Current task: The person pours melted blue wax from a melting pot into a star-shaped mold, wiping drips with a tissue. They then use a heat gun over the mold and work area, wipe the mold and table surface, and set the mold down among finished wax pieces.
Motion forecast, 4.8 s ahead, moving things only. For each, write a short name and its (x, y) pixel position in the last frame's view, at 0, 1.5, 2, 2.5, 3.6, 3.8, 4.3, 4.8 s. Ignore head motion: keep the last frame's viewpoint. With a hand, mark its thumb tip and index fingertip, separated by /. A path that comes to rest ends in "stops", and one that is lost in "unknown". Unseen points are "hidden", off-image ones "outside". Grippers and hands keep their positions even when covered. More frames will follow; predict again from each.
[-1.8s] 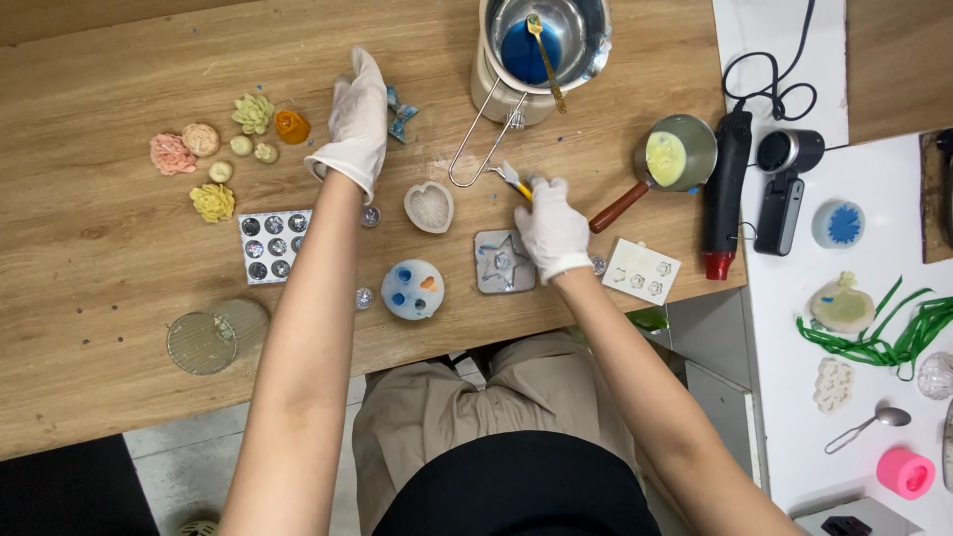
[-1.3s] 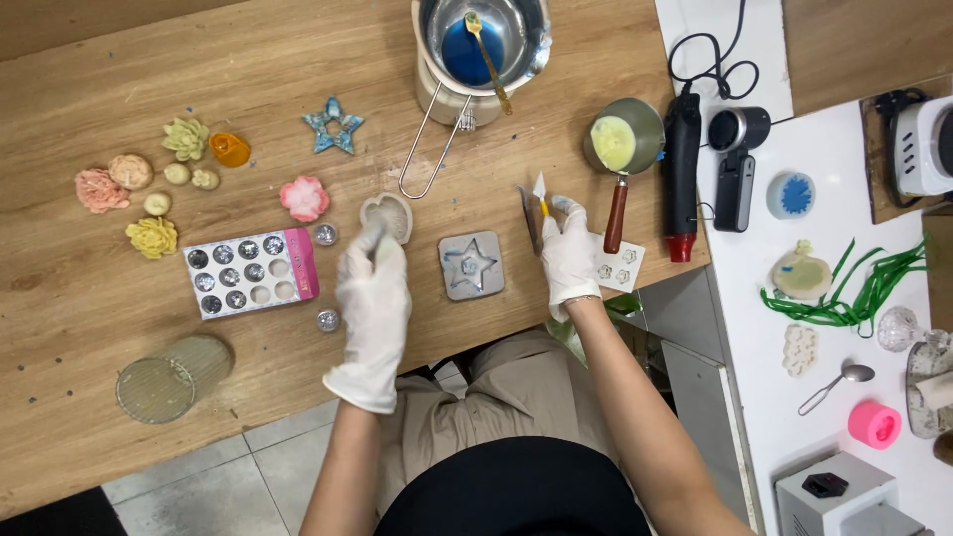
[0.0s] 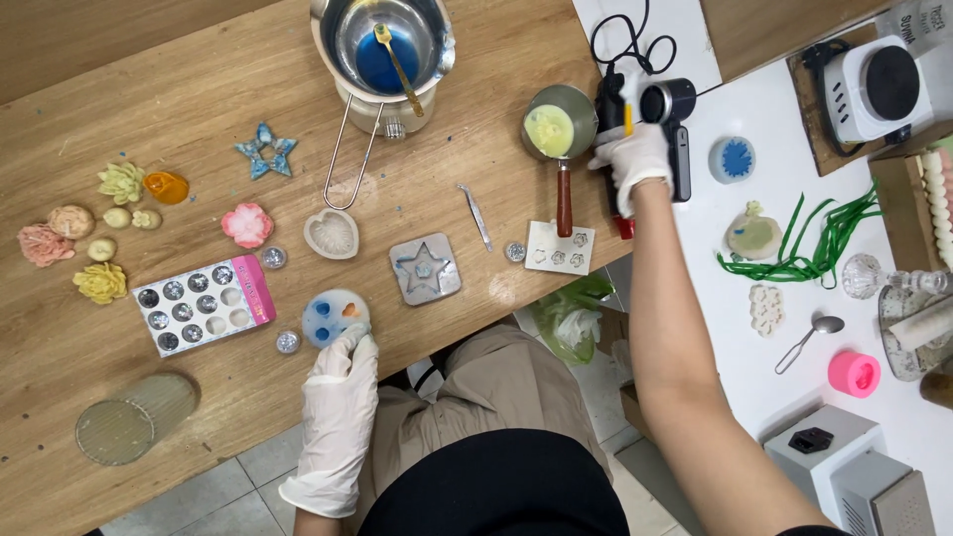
yellow-handled spatula: (627, 113) outside (483, 175) (489, 185) (402, 158) (401, 167) (427, 135) (441, 40)
left hand: (369, 343)/(364, 333) (367, 373)/(367, 345) (410, 133)/(392, 139) (392, 134)/(411, 142) (403, 220)/(378, 190) (407, 223)/(375, 184) (428, 197)/(398, 136) (358, 134)/(362, 130)
right hand: (601, 153)/(597, 144) (436, 33)/(429, 19) (485, 185)/(475, 190) (494, 192)/(494, 175) (415, 165)/(403, 162) (411, 174)/(395, 173) (445, 154)/(426, 132) (467, 56)/(454, 50)

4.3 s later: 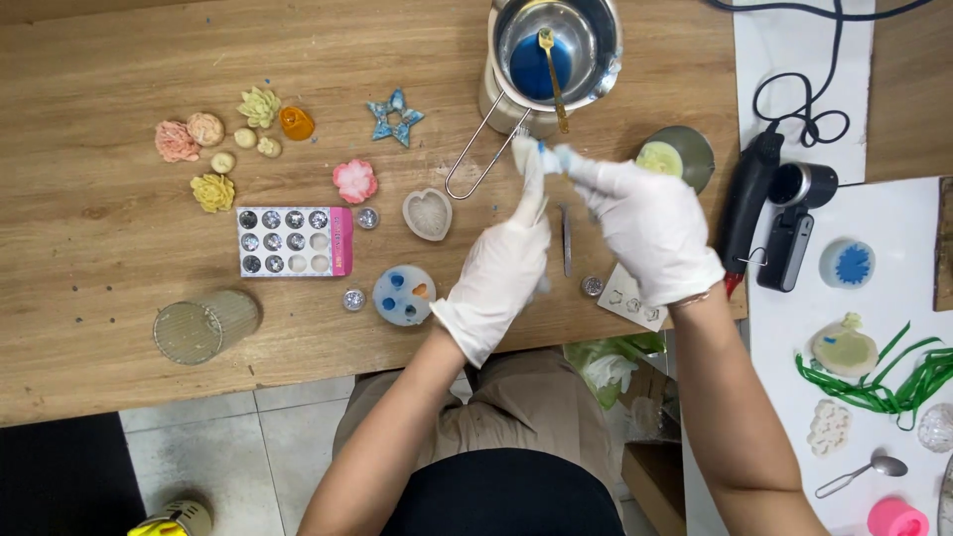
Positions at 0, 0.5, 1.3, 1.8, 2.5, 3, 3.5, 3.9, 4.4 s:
yellow-handled spatula: (566, 164) (615, 65) (550, 192) (519, 214) (602, 74) (592, 233) (525, 255) (511, 248) (519, 248)
left hand: (539, 221)/(532, 150) (498, 141)/(502, 136) (499, 253)/(472, 216) (515, 240)/(499, 209) (573, 16)/(571, 52) (547, 150)/(517, 159) (500, 257)/(496, 238) (488, 251)/(495, 236) (484, 257)/(465, 240)
right hand: (577, 189)/(565, 160) (635, 91)/(623, 79) (560, 203)/(556, 190) (531, 226)/(523, 214) (611, 89)/(616, 62) (604, 249)/(596, 220) (535, 275)/(528, 256) (527, 266)/(516, 252) (541, 249)/(527, 249)

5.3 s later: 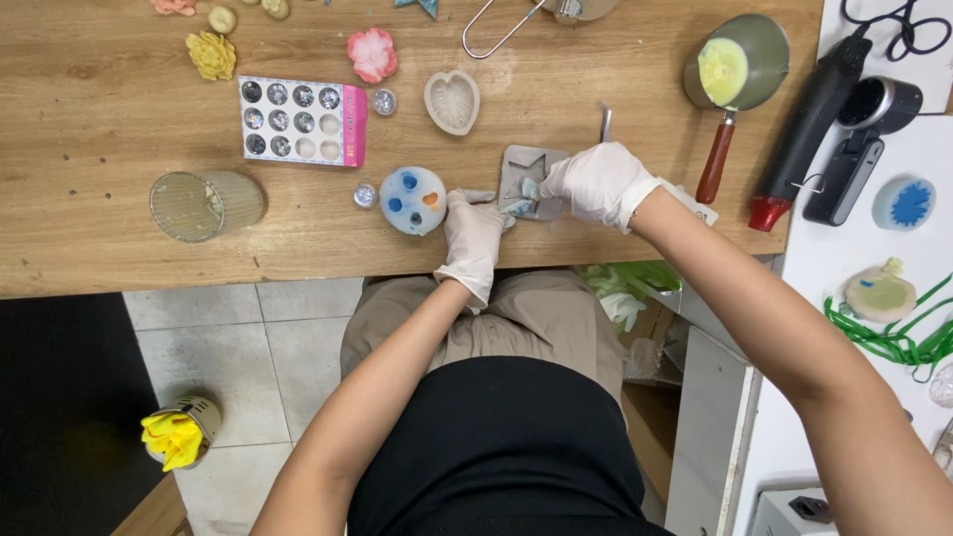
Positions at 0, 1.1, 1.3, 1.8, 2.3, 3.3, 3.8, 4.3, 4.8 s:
yellow-handled spatula: (536, 195) outside outside outside outside (628, 157) (665, 28) outside outside
gray square star mold: (532, 183) (614, 172) (614, 172) (614, 172) (614, 172) (560, 185) outside outside outside
left hand: (469, 197)/(484, 195) (590, 82)/outside outside outside outside (524, 119)/(553, 126) outside outside outside
right hand: (564, 190)/(543, 195) outside outside outside outside (587, 178)/(581, 170) (670, 59)/outside outside outside

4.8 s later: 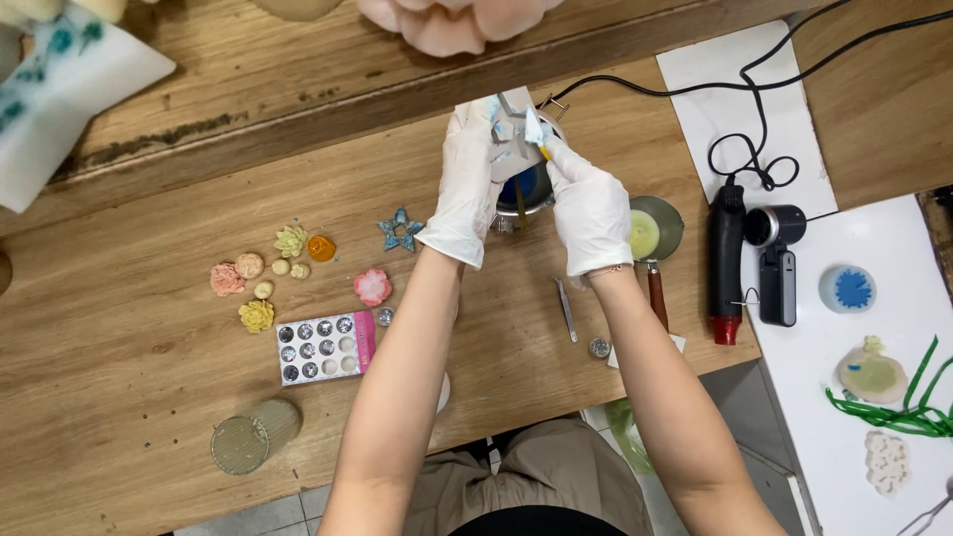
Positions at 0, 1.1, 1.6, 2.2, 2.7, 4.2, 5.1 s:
yellow-handled spatula: (543, 149) (567, 141) (552, 119) (555, 114) (551, 135) (542, 144) (535, 154)
gray square star mold: (511, 134) (519, 123) (538, 141) (535, 151) (538, 152) (539, 119) (545, 115)
left hand: (485, 90)/(503, 91) (469, 86)/(480, 82) (506, 92)/(508, 100) (515, 95)/(518, 120) (519, 101)/(520, 126) (503, 76)/(505, 67) (473, 64)/(506, 58)
right hand: (546, 167)/(541, 141) (564, 162)/(558, 136) (567, 129)/(552, 100) (590, 113)/(560, 98) (581, 128)/(549, 123) (573, 149)/(554, 122) (552, 167)/(539, 146)

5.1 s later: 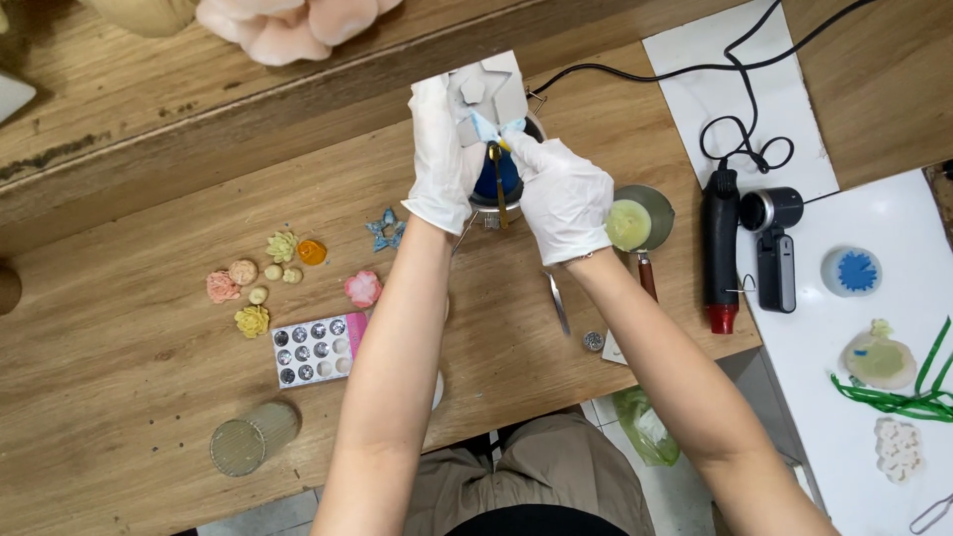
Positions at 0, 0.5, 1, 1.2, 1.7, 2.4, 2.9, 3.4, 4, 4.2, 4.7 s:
yellow-handled spatula: (502, 143) (491, 145) (492, 129) (482, 138) (500, 129) (494, 118) (475, 134) (505, 159) (543, 132) (534, 157) (540, 151)
gray square star mold: (485, 98) (473, 96) (480, 118) (487, 134) (488, 147) (486, 152) (493, 134) (484, 125) (506, 107) (492, 82) (499, 138)
left hand: (434, 58)/(469, 49) (396, 71)/(448, 42) (386, 73)/(472, 52) (396, 63)/(517, 58) (389, 71)/(504, 59) (421, 74)/(515, 90) (420, 76)/(493, 92) (428, 78)/(507, 79) (523, 98)/(515, 63) (514, 87)/(513, 66) (483, 95)/(499, 70)
right hand: (520, 154)/(506, 134) (509, 157)/(502, 140) (511, 133)/(500, 121) (508, 129)/(491, 119) (521, 122)/(503, 106) (524, 127)/(515, 108) (501, 147)/(486, 118) (525, 162)/(512, 139) (561, 158)/(543, 135) (569, 178)/(538, 149) (547, 165)/(545, 134)

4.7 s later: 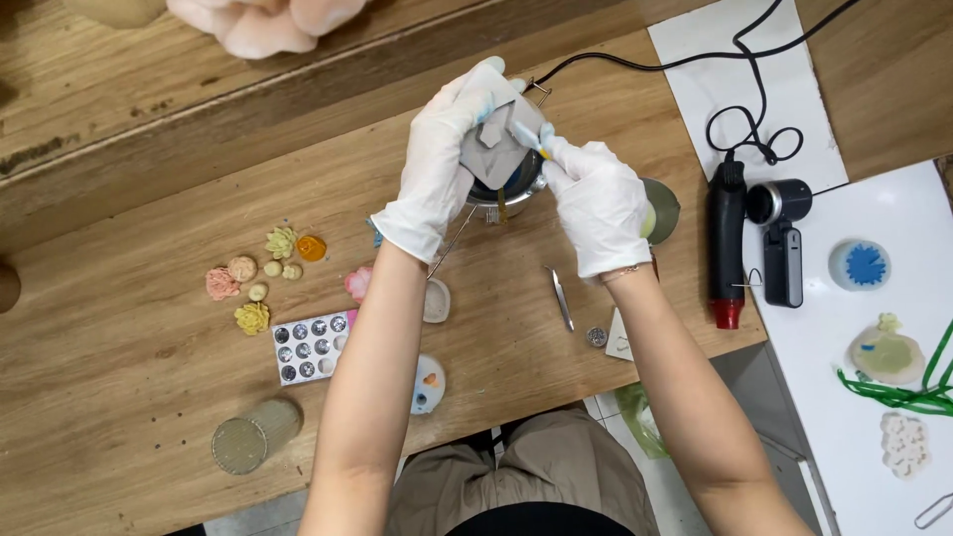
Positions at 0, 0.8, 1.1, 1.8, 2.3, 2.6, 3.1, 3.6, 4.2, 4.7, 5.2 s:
yellow-handled spatula: (542, 150) (502, 131) (521, 121) (515, 121) (526, 124) (534, 118) (504, 155) (512, 147) (492, 165) (515, 150) (510, 137)
gray square star mold: (499, 138) (495, 128) (496, 125) (502, 140) (498, 139) (498, 122) (492, 118) (487, 103) (502, 116) (505, 88) (500, 87)
left hand: (481, 93)/(498, 66) (467, 73)/(502, 56) (489, 77)/(509, 59) (490, 96)/(488, 71) (495, 105)/(504, 63) (487, 90)/(496, 60) (453, 76)/(464, 63) (439, 75)/(453, 70) (441, 87)/(479, 77) (448, 65)/(482, 63) (469, 68)/(457, 69)
right hand: (549, 165)/(547, 133) (530, 139)/(519, 117) (549, 131)/(534, 107) (533, 128)/(530, 119) (524, 138)/(527, 128) (533, 130)/(535, 115) (514, 155)/(510, 146) (516, 152)/(519, 136) (497, 169)/(497, 166) (516, 160)/(512, 146) (521, 149)/(521, 137)

